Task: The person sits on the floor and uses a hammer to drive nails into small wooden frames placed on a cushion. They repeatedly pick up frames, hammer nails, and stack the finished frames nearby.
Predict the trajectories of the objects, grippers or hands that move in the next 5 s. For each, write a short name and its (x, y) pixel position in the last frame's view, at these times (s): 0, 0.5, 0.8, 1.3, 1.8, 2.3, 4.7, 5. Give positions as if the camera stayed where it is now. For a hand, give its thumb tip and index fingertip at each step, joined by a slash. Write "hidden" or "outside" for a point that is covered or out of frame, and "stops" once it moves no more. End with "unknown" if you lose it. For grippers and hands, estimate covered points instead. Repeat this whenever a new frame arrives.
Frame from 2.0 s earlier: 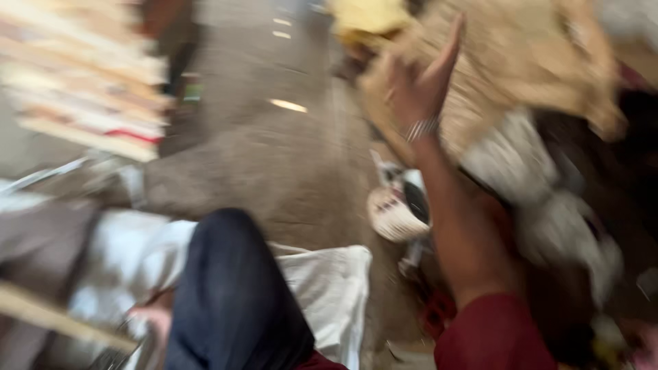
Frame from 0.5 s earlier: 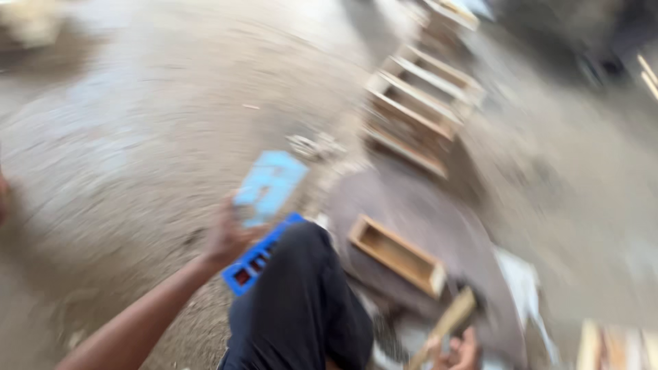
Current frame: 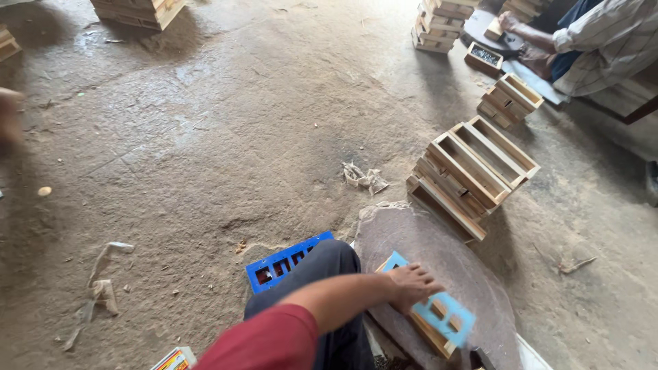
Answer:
small cardboard box with orange label: (174, 361) (174, 361) (174, 361) outside (196, 290) (330, 202) hidden hidden
left hand: (403, 317)/(437, 289) (243, 284)/(237, 281) (175, 364)/(170, 350) (184, 364)/(197, 331) (191, 285)/(193, 263) (328, 223)/(316, 175) (351, 168)/(339, 167) (357, 221)/(357, 222)

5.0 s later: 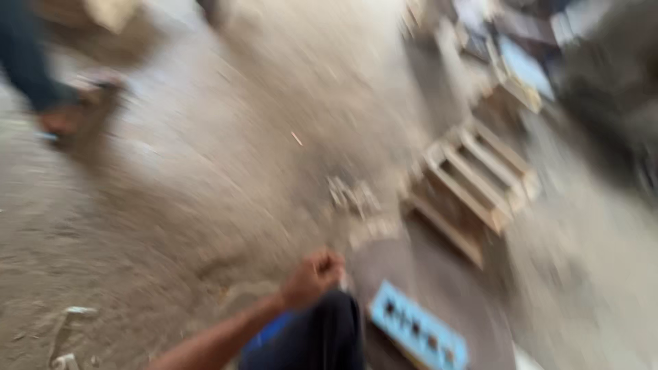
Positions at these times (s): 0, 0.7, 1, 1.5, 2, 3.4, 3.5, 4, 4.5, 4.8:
light blue plate with cutouts: (417, 329) (404, 333) (405, 337) (404, 340) (404, 342) (407, 336) (408, 337) stops
left hand: (344, 267)/(344, 265) (390, 318)/(379, 292) (387, 319)/(383, 301) (387, 313)/(385, 285) (365, 324)/(402, 291) (385, 322)/(377, 305) (391, 311)/(381, 280) outside outside outside
right hand: (413, 344)/(433, 343) outside outside outside outside/(457, 352) outside outside outside outside outside

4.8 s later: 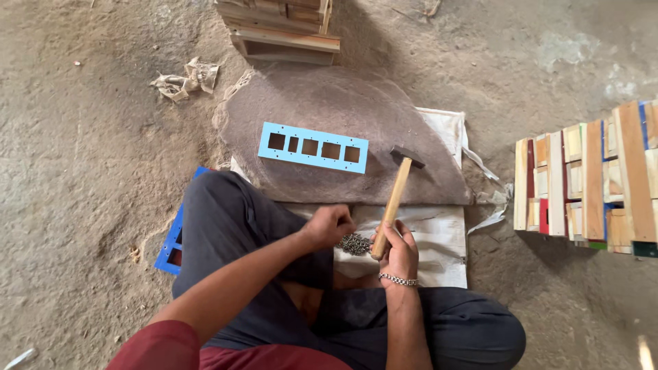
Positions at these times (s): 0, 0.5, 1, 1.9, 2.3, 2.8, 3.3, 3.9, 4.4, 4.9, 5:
hammer with wooden handle: (395, 197) (395, 194) (396, 191) (393, 187) (373, 175) (364, 169) (367, 171) (491, 193) (357, 171) (389, 208) (392, 206)
small metal nail: hidden hidden (338, 139) (340, 148) (343, 145) (345, 143) (347, 142) (351, 143) hidden hidden hidden
left hand: (356, 227)/(351, 224) (342, 158)/(346, 156) (349, 139)/(350, 135) (350, 145)/(353, 142) (351, 143)/(355, 137) (349, 144)/(348, 122) (352, 146)/(347, 122) (343, 142)/(340, 120) (344, 143)/(341, 124) (326, 147)/(327, 112) (291, 170)/(305, 121)
right hand: (388, 224)/(391, 219) (381, 220)/(383, 213) (379, 219)/(380, 213) (381, 216)/(389, 201) (366, 222)/(387, 197) (363, 219)/(380, 192) (365, 221)/(382, 194) (396, 210)/(393, 215) (360, 219)/(375, 193) (384, 234)/(405, 215) (386, 230)/(404, 214)

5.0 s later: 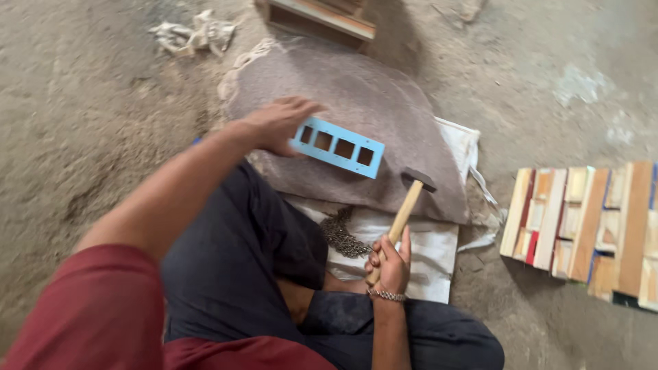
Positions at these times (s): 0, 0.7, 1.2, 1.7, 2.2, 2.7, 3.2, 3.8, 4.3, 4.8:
hammer with wooden handle: (402, 218) (404, 221) (405, 212) (409, 206) (404, 221) (405, 221) (352, 184) (335, 157) (340, 154) (341, 152)
left hand: (298, 159)/(322, 109) (332, 216)/(340, 187) (342, 234)/(340, 233) (356, 220)/(358, 221) (315, 119)/(320, 118) (312, 117)/(314, 117) (314, 121)/(319, 118) (314, 117)/(310, 91) (312, 117)/(307, 91) (311, 116)/(305, 90)
right hand: (386, 237)/(404, 223) (389, 236)/(404, 222) (392, 227)/(403, 215) (396, 217)/(405, 202) (392, 234)/(401, 220) (390, 237)/(412, 224) (341, 230)/(363, 201) (330, 203)/(345, 171) (331, 197)/(350, 166) (331, 198)/(351, 168)

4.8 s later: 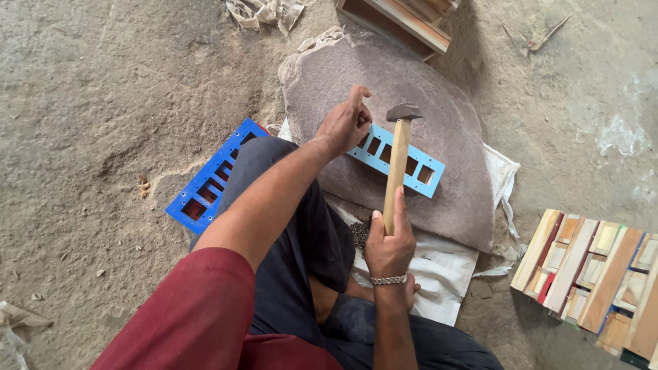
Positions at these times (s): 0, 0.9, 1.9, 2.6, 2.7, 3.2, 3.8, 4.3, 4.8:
light blue plate with cutouts: (391, 155) (391, 155) (391, 155) (387, 134) (380, 116) (377, 130) (373, 156) stops
small wooden frame: (389, 159) (389, 159) (389, 159) (387, 138) (379, 119) (373, 134) (370, 160) stops
hammer with wooden handle: (397, 168) (387, 172) (390, 172) (440, 240) (435, 243) (428, 246) (418, 228) (415, 223) (416, 232)
left hand: (365, 120)/(367, 94) (365, 121)/(365, 95) (356, 106)/(362, 92) (367, 153)/(374, 112) (368, 157)/(355, 109) (364, 150)/(395, 123) (359, 248)/(368, 241) (374, 246)/(370, 244) (383, 228)/(383, 223)
right hand: (376, 211)/(403, 186) (371, 215)/(393, 188) (373, 211)/(393, 193) (407, 264)/(440, 251) (406, 262)/(437, 251) (401, 258)/(429, 248) (393, 249)/(424, 234) (385, 252)/(413, 234) (391, 251)/(415, 235)

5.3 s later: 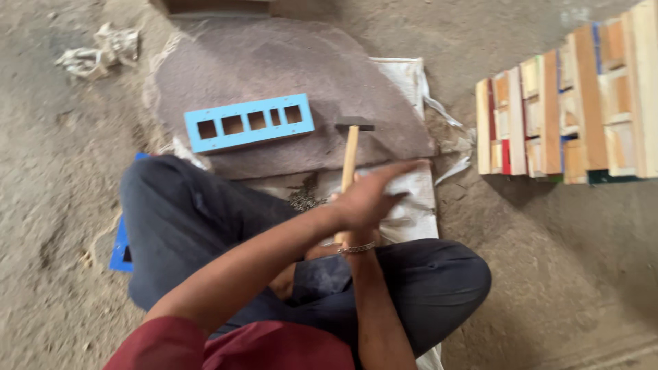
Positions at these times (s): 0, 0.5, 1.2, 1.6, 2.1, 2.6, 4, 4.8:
hammer with wooden handle: (350, 168) (353, 170) (353, 172) (353, 173) (342, 157) (326, 143) (318, 133) (471, 146)
small metal nail: hidden hidden hidden (275, 100) (281, 110) (285, 107) (286, 103) (293, 100)
left hand: (406, 197)/(420, 163) (306, 211)/(310, 200) (296, 153)/(305, 144) (284, 98)/(286, 96) (285, 105)/(293, 99) (292, 102)/(295, 102) (290, 103)/(280, 75) (278, 103)/(271, 72)
right hand: (377, 182)/(379, 165) (337, 194)/(359, 171) (337, 196)/(361, 173) (337, 198)/(360, 175) (327, 199)/(350, 172) (322, 190)/(337, 157) (322, 178)/(329, 145) (387, 149)/(423, 128)

